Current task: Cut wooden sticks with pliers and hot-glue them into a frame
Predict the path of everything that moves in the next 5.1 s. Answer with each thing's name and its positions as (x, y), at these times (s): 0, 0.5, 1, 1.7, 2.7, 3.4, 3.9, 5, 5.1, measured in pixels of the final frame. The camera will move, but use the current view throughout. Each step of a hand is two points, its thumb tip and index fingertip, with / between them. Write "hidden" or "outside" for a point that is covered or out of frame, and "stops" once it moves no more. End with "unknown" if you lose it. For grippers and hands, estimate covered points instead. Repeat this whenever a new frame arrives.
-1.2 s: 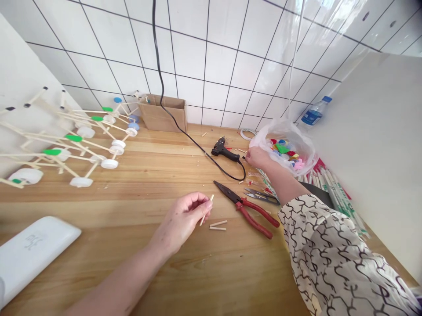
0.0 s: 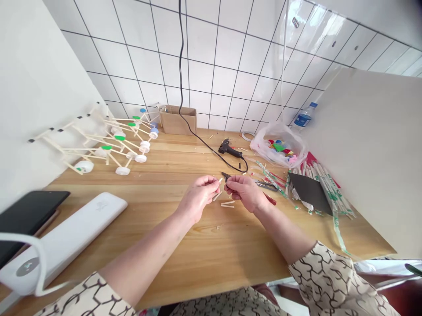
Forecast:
small black strip: (226, 182) (221, 185) (220, 186) (221, 190) (223, 192) (222, 190) (223, 191) (220, 191) (219, 188)
right hand: (226, 184)/(228, 187) (219, 187)/(223, 189) (220, 190)/(223, 191) (221, 189)/(223, 189) (223, 188)/(224, 191) (223, 185)/(226, 189) (223, 186)/(225, 189) (222, 189)/(221, 191) (224, 184)/(223, 183)

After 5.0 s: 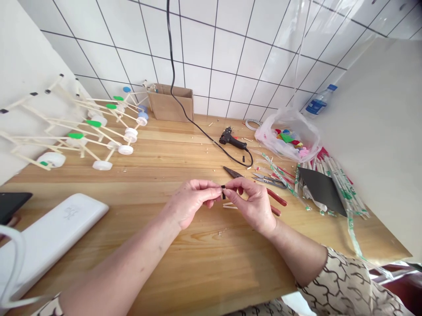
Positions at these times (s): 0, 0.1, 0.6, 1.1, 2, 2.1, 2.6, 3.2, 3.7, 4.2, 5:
short wooden stick: (212, 188) (212, 186) (205, 180) (206, 180) (207, 178) (207, 179) (206, 178) (207, 179) stops
small black strip: (224, 192) (222, 189) (216, 184) (216, 183) (215, 180) (216, 181) stops
black hot glue gun: (231, 138) (231, 138) (229, 137) (235, 126) (252, 188) (253, 189) (251, 190) stops
left hand: (225, 192)/(225, 195) (224, 189)/(222, 194) (219, 181)/(217, 186) (218, 183)/(216, 187) (218, 179)/(216, 181) (217, 179)/(216, 181) (216, 181)/(215, 180) stops
right hand: (226, 191)/(224, 193) (229, 185)/(226, 183) (233, 143)/(235, 136) (236, 137)/(236, 130) (252, 202)/(246, 195) (252, 201)/(245, 194) (250, 203)/(246, 197) (249, 203)/(246, 199) (249, 204)/(244, 196) (249, 203)/(245, 200) (248, 204)/(247, 200)

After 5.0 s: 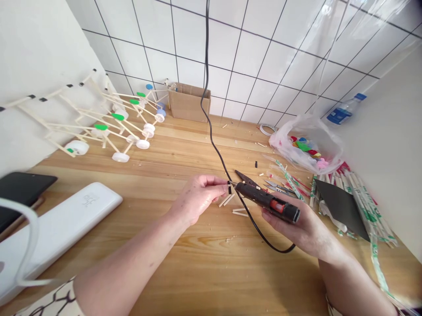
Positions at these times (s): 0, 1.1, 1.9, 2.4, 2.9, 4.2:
short wooden stick: (221, 184) (223, 184) (226, 187) (233, 196) stops
small black strip: (229, 188) (230, 188) (236, 193) (242, 203) (242, 207) (242, 207)
black hot glue gun: (267, 200) (313, 158) (251, 152) (256, 156) stops
left hand: (232, 188)/(230, 186) (234, 188)/(230, 192) (238, 191)/(235, 197) (243, 200)/(241, 205) (244, 204)/(241, 212) (243, 201)/(241, 210)
right hand: (262, 214)/(260, 209) (299, 166)/(300, 166) (252, 160)/(252, 154) (250, 194)/(246, 195) (251, 200)/(245, 202) (254, 205)/(242, 205)

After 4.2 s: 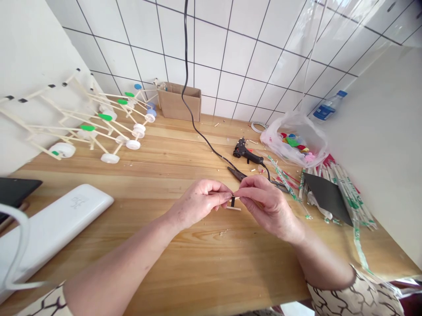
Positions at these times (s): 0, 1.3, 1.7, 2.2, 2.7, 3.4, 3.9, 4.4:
right hand: (244, 198)/(233, 198) (252, 203)/(241, 201) (245, 205)/(234, 207) (244, 206)/(229, 206) (243, 205)/(231, 205) (239, 201)/(235, 202) (238, 198)/(237, 202) (238, 195)/(237, 199)

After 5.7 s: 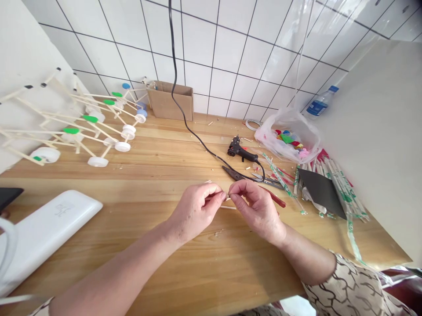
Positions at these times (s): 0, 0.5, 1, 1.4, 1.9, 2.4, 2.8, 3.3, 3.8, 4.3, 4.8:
short wooden stick: (224, 195) (224, 201) (222, 201) (213, 189) (218, 190) (220, 192) (220, 194) (221, 195) (220, 194) (216, 195) (223, 194)
small black strip: (228, 196) (228, 202) (225, 195) (222, 189) (226, 190) (228, 193) (226, 190) (227, 197) stops
left hand: (226, 193)/(219, 209) (233, 198)/(230, 209) (234, 203)/(228, 208) (226, 191)/(223, 195) (226, 190)/(227, 195) (228, 193)/(229, 191) (228, 196)/(226, 199) (228, 197)/(231, 201) (228, 193)/(228, 196) (227, 193)/(229, 195) (228, 194)/(231, 195)
right hand: (233, 196)/(231, 197) (233, 199)/(231, 205) (231, 202)/(228, 205) (238, 186)/(237, 187) (223, 196)/(227, 201) (233, 191)/(230, 196) (237, 187)/(231, 186) (231, 196)/(230, 201) (236, 198)/(229, 203) (229, 194)/(228, 199) (230, 196)/(230, 200)

